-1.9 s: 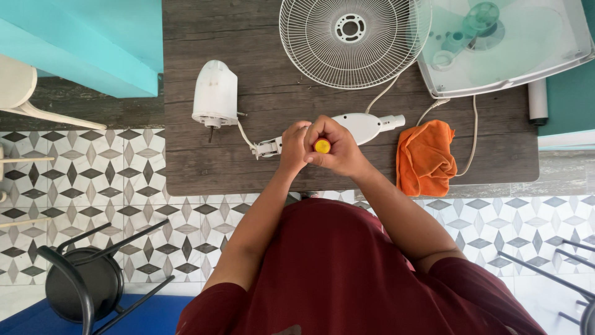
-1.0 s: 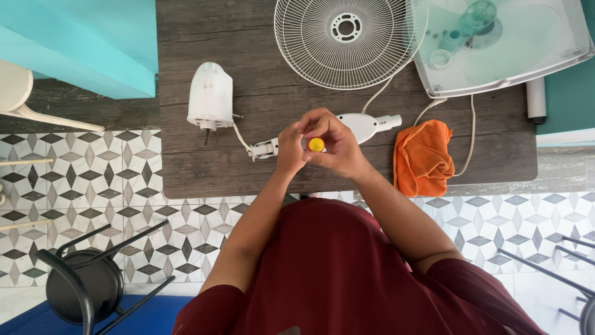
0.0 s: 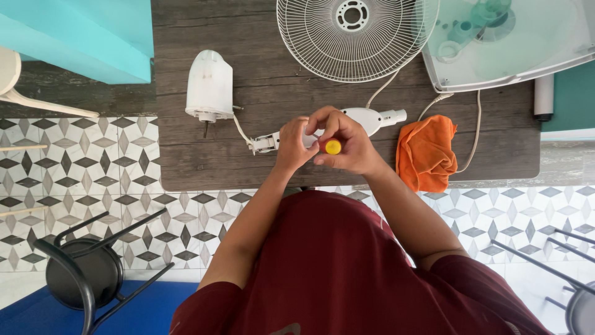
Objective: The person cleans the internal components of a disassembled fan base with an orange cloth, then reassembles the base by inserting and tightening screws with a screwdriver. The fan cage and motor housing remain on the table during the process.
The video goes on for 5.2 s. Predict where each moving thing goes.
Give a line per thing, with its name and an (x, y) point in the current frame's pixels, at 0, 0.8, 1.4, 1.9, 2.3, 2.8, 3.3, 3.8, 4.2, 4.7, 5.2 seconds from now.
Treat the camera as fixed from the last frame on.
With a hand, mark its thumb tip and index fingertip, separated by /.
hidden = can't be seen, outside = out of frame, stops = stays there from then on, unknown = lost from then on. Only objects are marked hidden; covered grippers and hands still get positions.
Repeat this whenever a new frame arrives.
red screwdriver with yellow cap: (330, 146) (342, 123) (349, 114) (338, 126) (324, 130) (313, 140) (338, 123) (319, 130) (322, 139) (327, 129) (323, 139)
right hand: (317, 162)/(327, 142) (337, 130)/(350, 121) (340, 122)/(352, 111) (328, 134)/(340, 123) (331, 129)/(313, 123) (303, 152)/(306, 141) (328, 124)/(329, 119) (316, 141)/(307, 128) (308, 154)/(323, 134) (339, 129)/(309, 108) (315, 153)/(324, 133)

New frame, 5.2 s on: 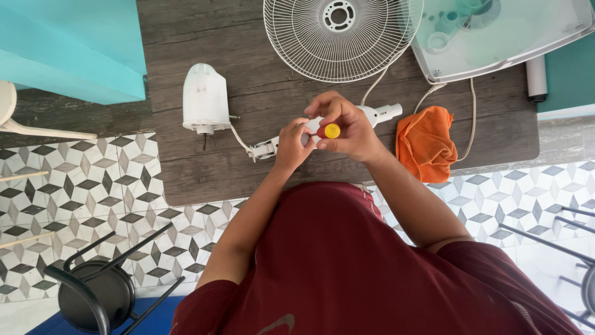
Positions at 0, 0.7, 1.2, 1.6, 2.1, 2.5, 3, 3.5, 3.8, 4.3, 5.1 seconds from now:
red screwdriver with yellow cap: (325, 132) (322, 127) (333, 127) (324, 130) (328, 134) (325, 132) (326, 127) (331, 124) (336, 121) (338, 127) (323, 116)
small metal screw: (290, 74) (290, 74) (290, 74) (290, 74) (290, 74) (290, 74) (290, 74) (290, 74) (290, 74) (289, 83) (287, 95)
left hand: (313, 138)/(309, 132) (314, 137)/(310, 132) (313, 138)/(310, 131) (314, 136)/(309, 131) (315, 138)/(310, 133) (319, 140)/(309, 130) (319, 140)/(310, 128) (320, 138)/(310, 127) (315, 140)/(308, 123) (292, 86)/(291, 74) (290, 100)/(289, 99)
right hand: (319, 146)/(326, 127) (327, 135)/(310, 122) (327, 138)/(333, 118) (331, 138)/(315, 128) (341, 137)/(320, 121) (334, 139)/(320, 126) (324, 135)/(323, 118) (332, 142)/(333, 119) (330, 134)/(340, 112) (329, 146)/(336, 126) (321, 131)/(321, 111)

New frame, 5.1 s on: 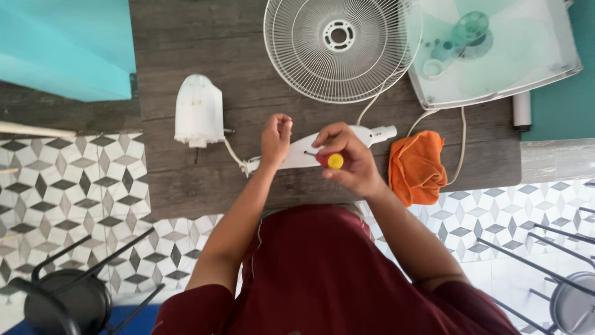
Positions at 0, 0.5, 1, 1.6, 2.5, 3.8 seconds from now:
red screwdriver with yellow cap: (326, 159) (315, 160) (330, 163) (327, 168) (347, 175) (363, 154)
small metal screw: (287, 121) (287, 158) (288, 160) (293, 155) (291, 150) (293, 149)
left hand: (289, 122)/(288, 121) (293, 148)/(291, 146) (295, 148)/(293, 146) (296, 147)/(295, 142) (291, 139)/(294, 134) (290, 137)/(293, 134)
right hand: (324, 175)/(325, 154) (324, 162)/(301, 150) (314, 172)/(327, 154) (317, 179)/(333, 159) (341, 181)/(355, 162) (369, 155)/(384, 142)

